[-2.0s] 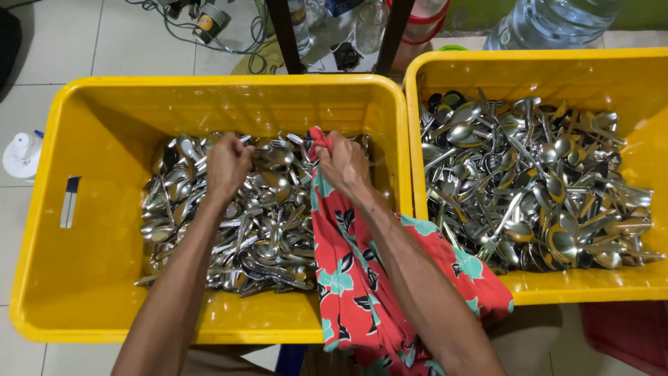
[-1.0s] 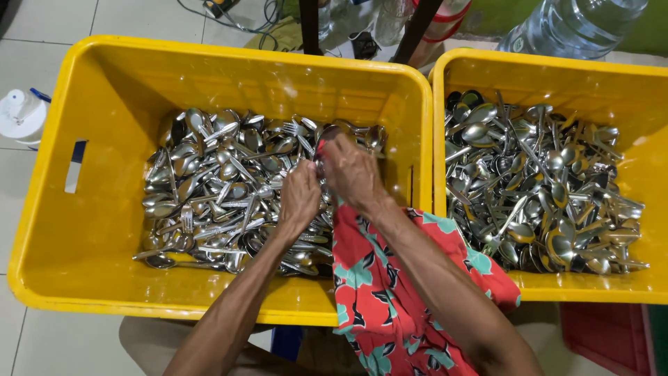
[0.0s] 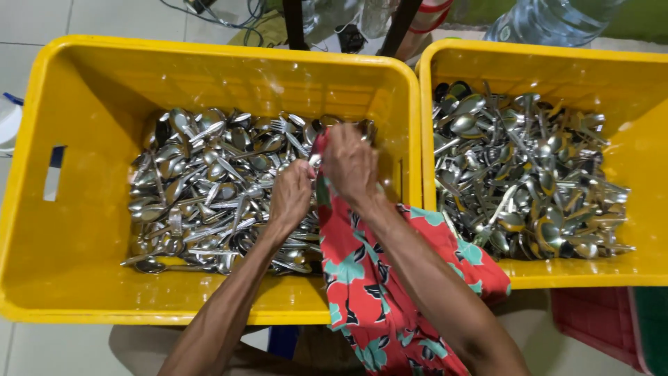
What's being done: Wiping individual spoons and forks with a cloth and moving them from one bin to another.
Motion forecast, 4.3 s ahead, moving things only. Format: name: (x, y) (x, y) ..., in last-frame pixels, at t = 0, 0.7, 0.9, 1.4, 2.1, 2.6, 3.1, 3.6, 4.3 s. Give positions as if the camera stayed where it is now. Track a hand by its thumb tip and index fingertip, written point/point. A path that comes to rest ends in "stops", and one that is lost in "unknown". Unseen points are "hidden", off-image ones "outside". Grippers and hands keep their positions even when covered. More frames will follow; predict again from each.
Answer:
large steel spoon: (315, 160) (323, 161) (314, 136) (299, 139) (322, 141) (316, 159) (314, 144) (315, 144) (308, 157)
left hand: (302, 165)/(314, 180) (303, 163)/(311, 177) (316, 164)/(306, 155) (317, 154)/(314, 158) (299, 159)/(310, 176) (298, 163)/(308, 179) (294, 158)/(310, 164) (309, 162)/(303, 161) (307, 172)/(299, 158)
right hand: (332, 141)/(330, 143) (341, 148)/(345, 139) (347, 134)/(347, 139) (328, 148)/(330, 157) (322, 137)/(323, 140) (329, 136)/(331, 138) (350, 124)/(353, 122) (343, 126)/(338, 113) (323, 139)/(319, 137)

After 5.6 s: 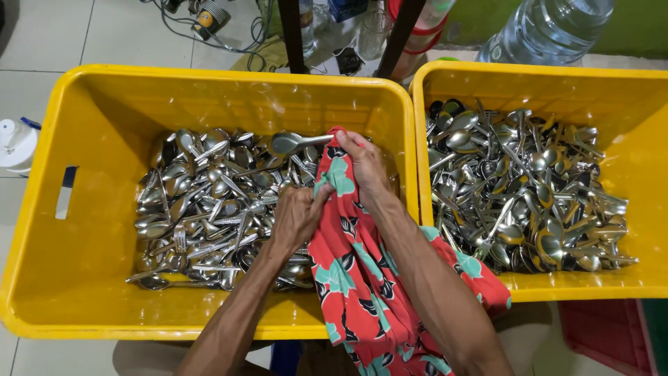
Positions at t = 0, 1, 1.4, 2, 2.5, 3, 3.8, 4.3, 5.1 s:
red floral cloth: (374, 277) (380, 278) (382, 283) (383, 280) (379, 280) (389, 288) (394, 292) (388, 294) (395, 290)
large steel spoon: (301, 142) (311, 166) (314, 176) (319, 169) (286, 181) (280, 178) (275, 175) (285, 188) (531, 135)
left hand: (325, 184)/(318, 214) (306, 179)/(312, 196) (313, 185)/(317, 194) (314, 184)/(308, 177) (285, 164)/(294, 145) (263, 153)/(292, 145) (255, 153)/(263, 159) (267, 161)/(282, 150) (356, 109)/(358, 101)
right hand: (337, 135)/(336, 135) (324, 147)/(322, 143) (320, 143)/(321, 144) (323, 155)/(332, 168) (304, 182)/(304, 177) (290, 188)/(284, 187) (291, 185)/(292, 175) (291, 184)/(292, 180) (291, 216)/(291, 220)

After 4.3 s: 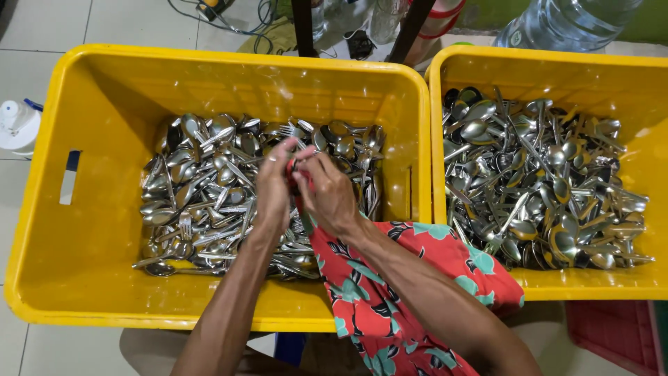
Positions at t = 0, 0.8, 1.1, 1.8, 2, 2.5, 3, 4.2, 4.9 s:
red floral cloth: (399, 290) (404, 285) (405, 281) (406, 281) (406, 284) (395, 283) (394, 285) (397, 280) (390, 273)
large steel spoon: (294, 178) (560, 129) hidden hidden hidden hidden hidden hidden hidden
large steel spoon: hidden hidden hidden hidden (285, 124) (305, 150) (309, 162) (313, 159) (292, 165)
left hand: (277, 149)/(292, 138) (373, 97)/(375, 88) (327, 123)/(319, 123) (313, 129)/(307, 130) (290, 125)/(290, 131) (280, 166)/(279, 166) (295, 172)/(299, 168) (291, 169)/(294, 164) (256, 154)/(263, 151)
right hand: (302, 174)/(302, 170) (299, 207)/(299, 211) (302, 214)/(305, 225) (309, 223)/(308, 225) (308, 222)/(308, 221) (325, 162)/(320, 156) (323, 154)/(323, 155) (324, 155)/(326, 157) (344, 146)/(342, 141)

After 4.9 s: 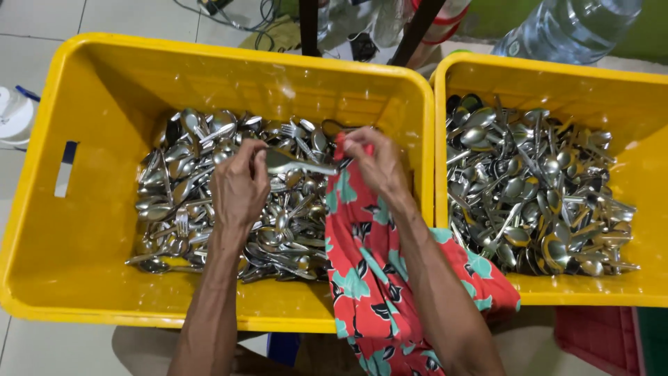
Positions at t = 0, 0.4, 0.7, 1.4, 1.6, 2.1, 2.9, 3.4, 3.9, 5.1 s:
red floral cloth: (388, 277) (388, 283) (387, 282) (393, 284) (391, 284) (395, 288) (395, 289) (397, 288) (395, 286) (391, 280)
large steel spoon: (292, 165) (291, 176) (293, 147) (312, 165) (317, 172) (315, 166) (308, 166) (306, 155) (315, 158) (302, 155)
left hand: (256, 153)/(264, 151) (262, 151)/(268, 148) (305, 162)/(305, 167) (305, 177)/(314, 193) (311, 176)/(320, 193) (308, 174)/(313, 193) (306, 176)/(309, 194) (299, 171)/(309, 193) (306, 174)/(310, 196) (295, 164)/(308, 179)
right hand: (345, 148)/(343, 143) (315, 195)/(314, 187) (310, 180)/(313, 171) (319, 154)/(322, 159) (335, 147)/(340, 153) (330, 162)/(333, 161) (316, 171)/(314, 171) (326, 162)/(330, 162) (321, 160)/(323, 159) (352, 133)/(354, 130)

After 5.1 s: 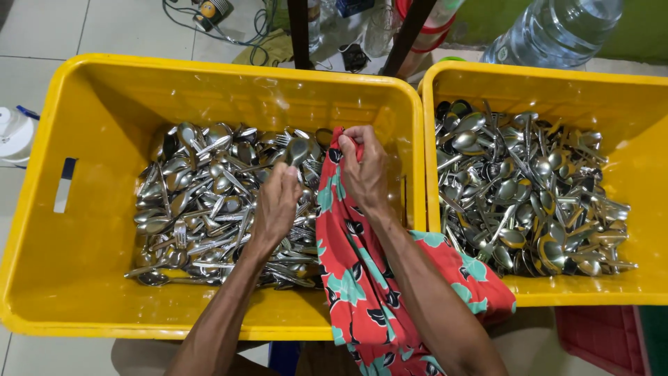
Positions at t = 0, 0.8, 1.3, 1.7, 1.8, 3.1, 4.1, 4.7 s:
large steel spoon: (293, 160) (315, 172) (314, 175) (298, 170) (300, 145) (321, 165) (308, 170) (322, 196)
left hand: (287, 168)/(300, 184) (310, 180)/(312, 195) (310, 186)/(311, 200) (266, 166)/(291, 178) (266, 160)/(293, 154) (314, 184)/(317, 185) (309, 182)/(302, 164) (302, 192)/(310, 166)
right hand: (342, 136)/(344, 134) (321, 143)/(320, 143) (334, 142)/(329, 145) (332, 147)/(330, 154) (342, 138)/(336, 145) (342, 131)/(345, 129) (322, 159)/(324, 157) (333, 164)/(333, 156)

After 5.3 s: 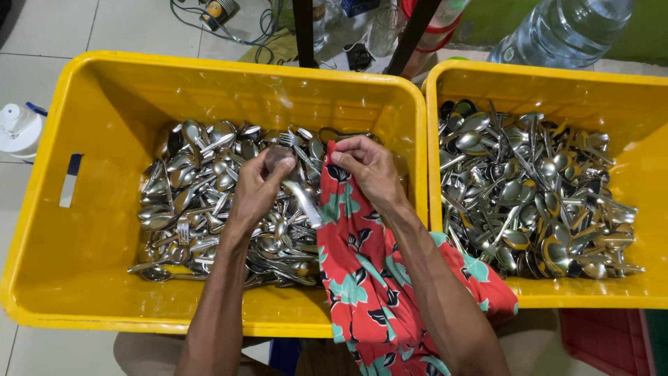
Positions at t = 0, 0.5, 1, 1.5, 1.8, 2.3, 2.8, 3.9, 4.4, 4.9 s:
red floral cloth: (384, 280) (391, 291) (392, 295) (393, 294) (394, 294) (394, 295) (390, 295) (376, 278) (385, 283) (418, 261)
large steel spoon: (293, 185) (297, 185) (296, 184) (295, 186) (308, 187) (243, 190) (541, 177) (509, 225) stops
left hand: (290, 166)/(293, 161) (271, 144)/(309, 145) (276, 156)/(299, 147) (275, 162)/(295, 161) (290, 160)/(319, 153) (199, 163)/(220, 154) (306, 109)/(314, 95) (279, 177)/(289, 180) (328, 184)/(336, 196) (420, 254)/(401, 265)
right hand: (332, 160)/(334, 147) (299, 186)/(292, 182) (299, 187)/(291, 186) (306, 180)/(300, 178) (311, 172)/(305, 169) (266, 218)/(263, 216) (291, 210)/(291, 191) (367, 174)/(356, 163) (371, 161)/(354, 144) (424, 150)/(417, 125)

